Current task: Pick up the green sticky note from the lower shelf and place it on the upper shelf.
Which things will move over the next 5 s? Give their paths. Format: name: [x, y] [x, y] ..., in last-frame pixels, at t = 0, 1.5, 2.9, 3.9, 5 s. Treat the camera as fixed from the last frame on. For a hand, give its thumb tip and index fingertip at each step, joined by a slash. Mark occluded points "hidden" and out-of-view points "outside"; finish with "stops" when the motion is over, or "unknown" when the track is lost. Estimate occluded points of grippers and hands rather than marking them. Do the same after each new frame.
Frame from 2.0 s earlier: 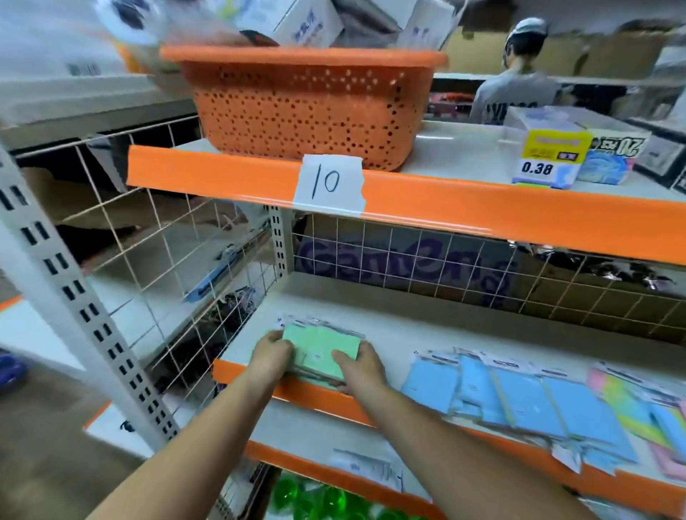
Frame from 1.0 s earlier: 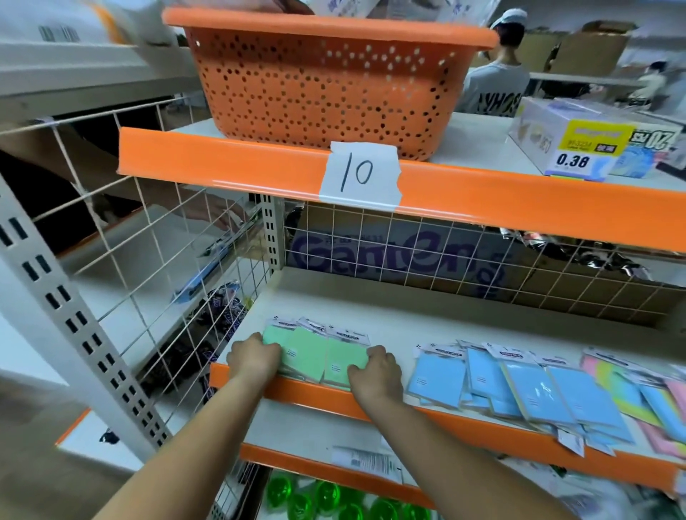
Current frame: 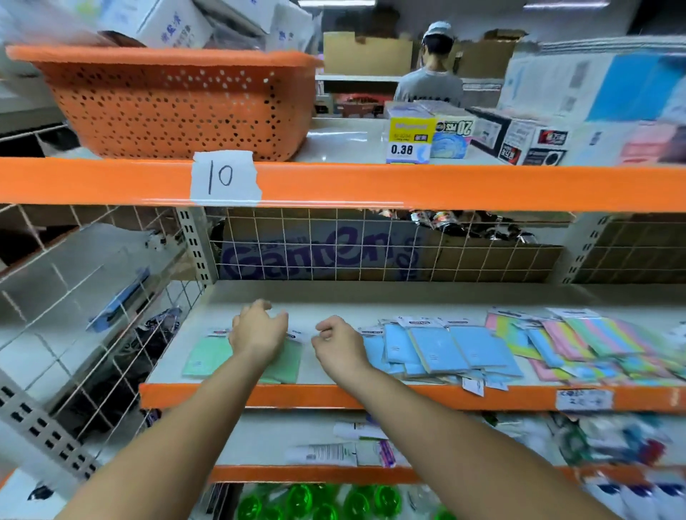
left hand: [279, 312]/[268, 304] outside outside outside outside
right hand: [318, 337]/[315, 328] outside outside outside outside

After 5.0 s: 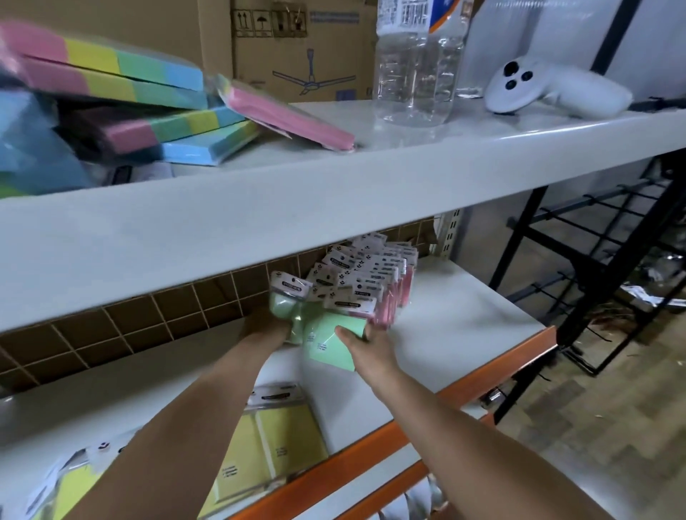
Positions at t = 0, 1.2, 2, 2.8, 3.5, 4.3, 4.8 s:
green sticky note packs: [322, 327] [158, 387] outside outside hidden hidden hidden
left hand: [295, 321]/[282, 320] [143, 406]/[140, 399] outside outside unknown
right hand: [334, 326]/[346, 337] [173, 379]/[180, 389] outside outside unknown

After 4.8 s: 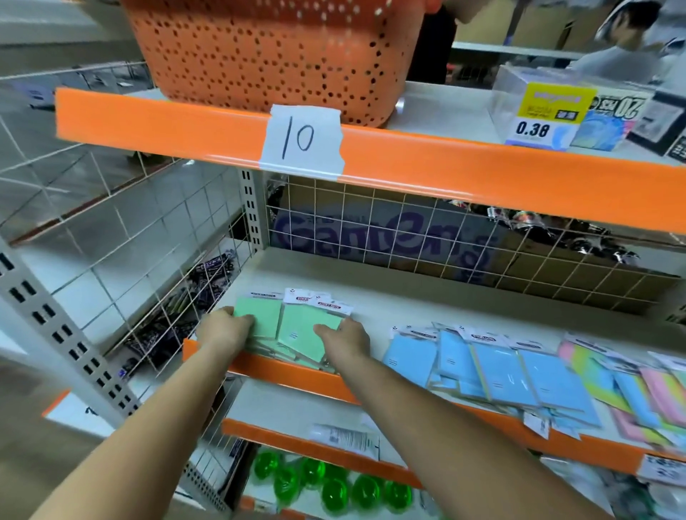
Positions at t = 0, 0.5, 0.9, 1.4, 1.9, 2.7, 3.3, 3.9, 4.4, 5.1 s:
green sticky note packs: [292, 323] [296, 327] [299, 328] [298, 328] [315, 337] [315, 337] [315, 337] hidden hidden hidden
left hand: [250, 315]/[235, 314] [264, 310]/[230, 306] [265, 318]/[238, 305] [260, 317]/[233, 303] [294, 304]/[278, 292] [447, 365]/[450, 369] outside outside outside outside
right hand: [317, 324]/[326, 330] [340, 328]/[352, 315] [347, 335]/[347, 326] [350, 341]/[350, 326] [366, 345]/[351, 329] [509, 389]/[499, 383] outside outside outside outside

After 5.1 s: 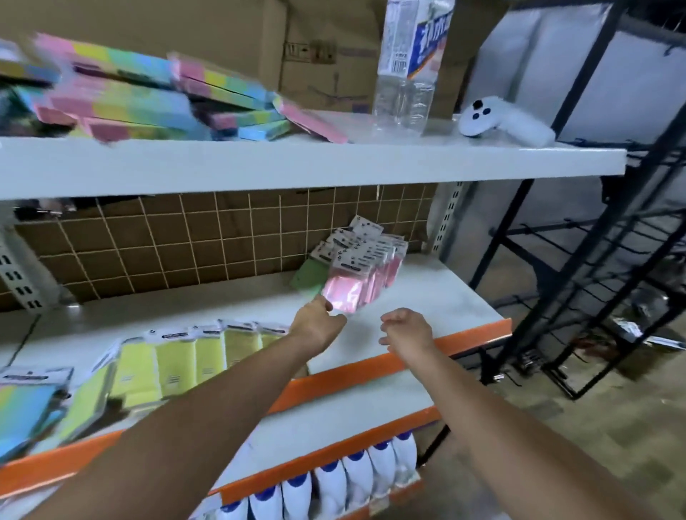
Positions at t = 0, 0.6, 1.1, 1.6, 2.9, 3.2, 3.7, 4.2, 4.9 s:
green sticky note packs: [311, 274] [311, 274] [313, 273] [321, 276] [337, 282] [354, 286] [320, 296] [207, 334] outside
left hand: [340, 313]/[329, 305] [338, 295]/[320, 291] [310, 278]/[303, 273] [312, 276]/[317, 277] [336, 266]/[342, 265] [340, 275]/[347, 272] [301, 294]/[300, 292] [174, 343]/[167, 340] outside
right hand: [391, 326]/[379, 321] [380, 310]/[371, 306] [319, 295]/[311, 293] [332, 292]/[326, 291] [335, 279]/[342, 276] [354, 282]/[360, 279] [324, 297]/[328, 291] [217, 333]/[238, 311] outside

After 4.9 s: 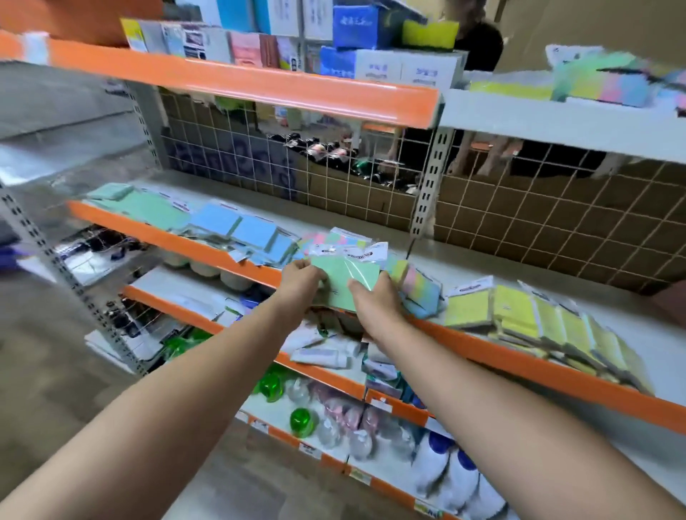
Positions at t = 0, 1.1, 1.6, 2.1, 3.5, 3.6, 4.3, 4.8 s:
green sticky note packs: [346, 278] [143, 211] [112, 182] [115, 183] [127, 193] stops
left hand: [323, 280]/[326, 273] [127, 219]/[129, 212] [98, 188]/[100, 184] [104, 179]/[106, 177] [146, 181]/[147, 181] [153, 182]/[154, 181] [215, 221]/[218, 212] [248, 223]/[251, 218]
right hand: [352, 278]/[374, 274] [155, 213]/[175, 216] [142, 187]/[143, 191] [152, 198]/[151, 197] [173, 196]/[176, 195] [176, 197]/[176, 195] [221, 229]/[222, 224] [252, 235]/[251, 226]

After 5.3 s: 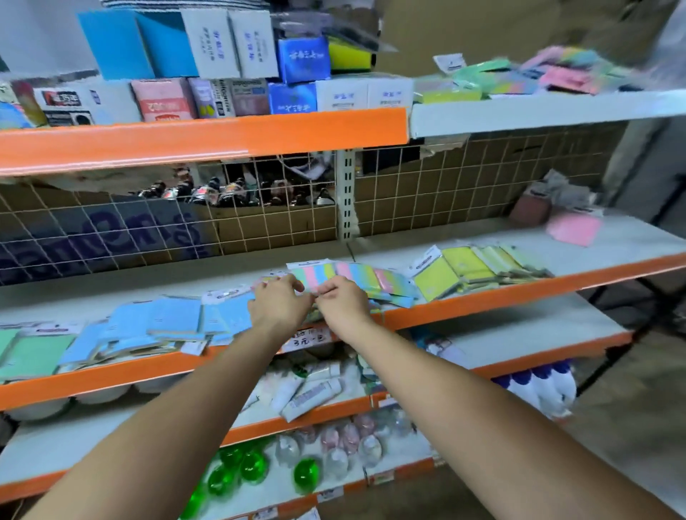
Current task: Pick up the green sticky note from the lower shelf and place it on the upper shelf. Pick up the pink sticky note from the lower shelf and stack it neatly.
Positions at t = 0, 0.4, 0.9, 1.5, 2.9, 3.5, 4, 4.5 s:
pink sticky note packs: [573, 225] [573, 225] [573, 225] [573, 225] [575, 227] [577, 225] [607, 221] [622, 212]
left hand: [307, 290]/[300, 284] [408, 270]/[403, 269] [485, 239]/[480, 238] [551, 228]/[544, 227] [582, 228]/[550, 219] [581, 223]/[555, 216] [598, 213]/[588, 222] [619, 217]/[607, 218]
right hand: [323, 298]/[316, 293] [421, 288]/[416, 281] [499, 257]/[498, 248] [570, 237]/[569, 230] [581, 230]/[580, 223] [587, 224]/[585, 221] [621, 216]/[614, 212] [637, 207]/[631, 203]

